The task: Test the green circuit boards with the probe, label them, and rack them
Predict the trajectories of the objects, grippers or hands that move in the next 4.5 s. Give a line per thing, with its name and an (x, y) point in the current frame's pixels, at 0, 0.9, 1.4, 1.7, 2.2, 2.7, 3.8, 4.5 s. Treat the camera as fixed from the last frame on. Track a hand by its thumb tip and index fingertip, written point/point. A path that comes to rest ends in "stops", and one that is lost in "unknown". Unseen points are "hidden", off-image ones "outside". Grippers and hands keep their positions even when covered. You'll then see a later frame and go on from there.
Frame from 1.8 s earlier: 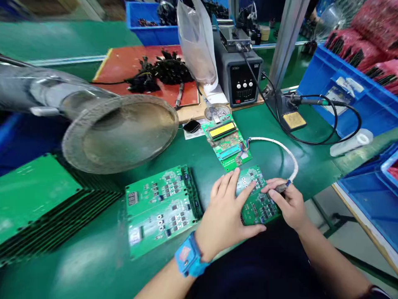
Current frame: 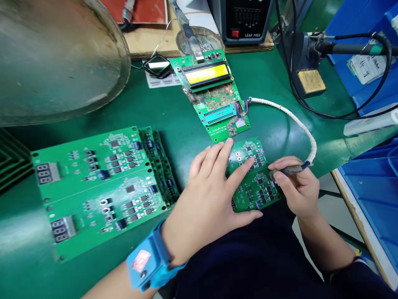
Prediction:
test probe with white cable: (294, 169) (289, 178) (289, 178) (289, 177) (288, 176) (288, 175) (298, 167) (299, 163)
green circuit board: (249, 177) (249, 177) (249, 177) (249, 177) (249, 177) (249, 177) (117, 189) (96, 201)
green circuit board: hidden hidden hidden hidden hidden hidden (243, 183) (255, 181)
left hand: (256, 211)/(253, 161) (254, 217)/(253, 162) (254, 219)/(253, 162) (254, 219)/(253, 162) (253, 220)/(253, 162) (256, 223)/(253, 162) (133, 231)/(111, 157) (257, 219)/(271, 152)
right hand: (277, 174)/(274, 170) (271, 178)/(270, 178) (274, 180)/(271, 177) (273, 179)/(271, 176) (273, 178)/(269, 176) (272, 178)/(270, 176) (287, 167)/(286, 161) (291, 163)/(289, 157)

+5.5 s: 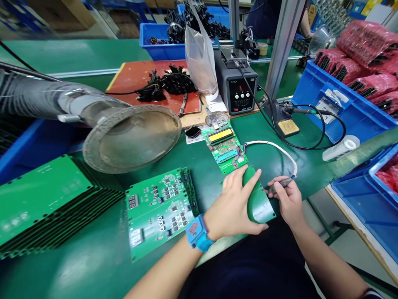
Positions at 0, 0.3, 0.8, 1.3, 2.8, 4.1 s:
test probe with white cable: (282, 184) (284, 184) (281, 182) (266, 163) (262, 165) (263, 165)
green circuit board: (256, 199) (244, 200) (251, 201) stops
left hand: (263, 230)/(261, 172) (270, 242)/(248, 179) (257, 253)/(240, 196) (261, 216)/(258, 195) (264, 223)/(261, 212) (265, 226)/(251, 192)
right hand: (276, 183)/(275, 182) (279, 184)/(279, 181) (275, 183)/(274, 180) (257, 167)/(257, 162) (254, 168)/(253, 168) (254, 168)/(253, 168)

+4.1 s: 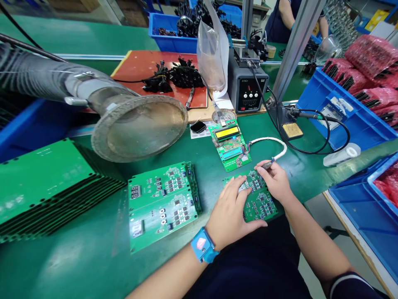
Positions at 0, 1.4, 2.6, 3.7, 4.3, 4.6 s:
test probe with white cable: (267, 165) (279, 186) stops
left hand: (265, 226)/(254, 191) (264, 227)/(254, 183) stops
right hand: (259, 168)/(257, 168) (270, 189)/(268, 187) stops

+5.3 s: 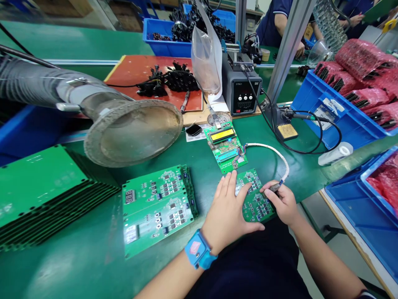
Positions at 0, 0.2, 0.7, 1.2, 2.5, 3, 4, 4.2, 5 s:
test probe with white cable: (275, 188) (276, 188) (275, 187) (275, 187) (263, 167) (260, 169) stops
green circuit board: (250, 200) (250, 200) (250, 200) (250, 200) (158, 204) (146, 212) stops
left hand: (260, 229)/(250, 185) (260, 229)/(250, 184) (260, 229)/(250, 185) (260, 230)/(250, 185) (162, 239)/(161, 179) (252, 221)/(250, 193) (251, 223)/(249, 196) (251, 221)/(257, 218) (252, 234)/(248, 194)
right hand: (267, 190)/(264, 191) (267, 191)/(264, 191) (267, 190)/(263, 191) (267, 191)/(264, 191) (254, 170)/(252, 168) (251, 174)/(250, 171) stops

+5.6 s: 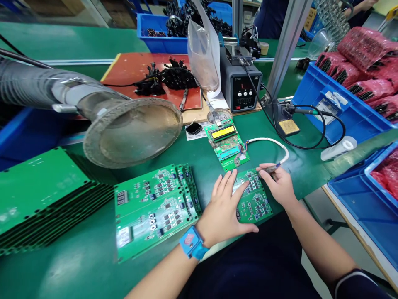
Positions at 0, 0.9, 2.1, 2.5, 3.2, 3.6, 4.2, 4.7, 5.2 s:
test probe with white cable: (271, 169) (273, 189) (273, 190) (273, 190) (274, 189) (270, 167) (275, 178) (269, 169) (253, 168)
green circuit board: (249, 199) (249, 199) (249, 199) (249, 199) (251, 197) (219, 206) (141, 218) stops
green circuit board: hidden hidden hidden hidden hidden (253, 200) (246, 200) (240, 204) (242, 206)
left hand: (257, 231)/(250, 182) (257, 231)/(250, 182) (251, 187)/(258, 175) (265, 230)/(252, 178) (260, 227)/(253, 177) (233, 240)/(232, 178) (245, 246)/(240, 210) (234, 230)/(221, 200) (246, 211)/(244, 191)
right hand: (261, 173)/(259, 169) (264, 193)/(262, 192) (264, 194)/(261, 193) (265, 193)/(262, 192) (266, 192)/(263, 191) (263, 169)/(261, 166) (271, 177)/(270, 177) (258, 173)/(257, 169) (245, 174)/(243, 172)

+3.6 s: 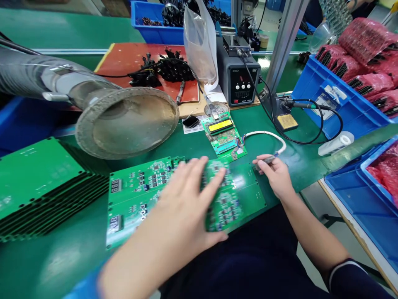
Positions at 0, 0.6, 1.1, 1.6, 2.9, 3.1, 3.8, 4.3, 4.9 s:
test probe with white cable: (266, 161) (271, 172) (265, 163) (250, 162) (248, 165) (247, 166) (247, 166) (248, 166) (262, 185)
green circuit board: (215, 198) (137, 209) stops
green circuit board: (248, 193) (242, 193) (236, 197) stops
left hand: (228, 231)/(227, 170) (240, 237)/(236, 202) (230, 221)/(217, 193) (242, 204)/(240, 185) (226, 205)/(234, 192) (242, 217)/(245, 209) (242, 218)/(241, 210) (246, 220)/(241, 189) (247, 219)/(240, 184)
right hand: (259, 163)/(257, 160) (267, 170)/(266, 171) (255, 167)/(254, 163) (241, 167)/(239, 166) (240, 170)/(238, 171) (240, 171)/(238, 170) (240, 170)/(238, 170) (239, 170)/(238, 169) (253, 191)/(250, 188)

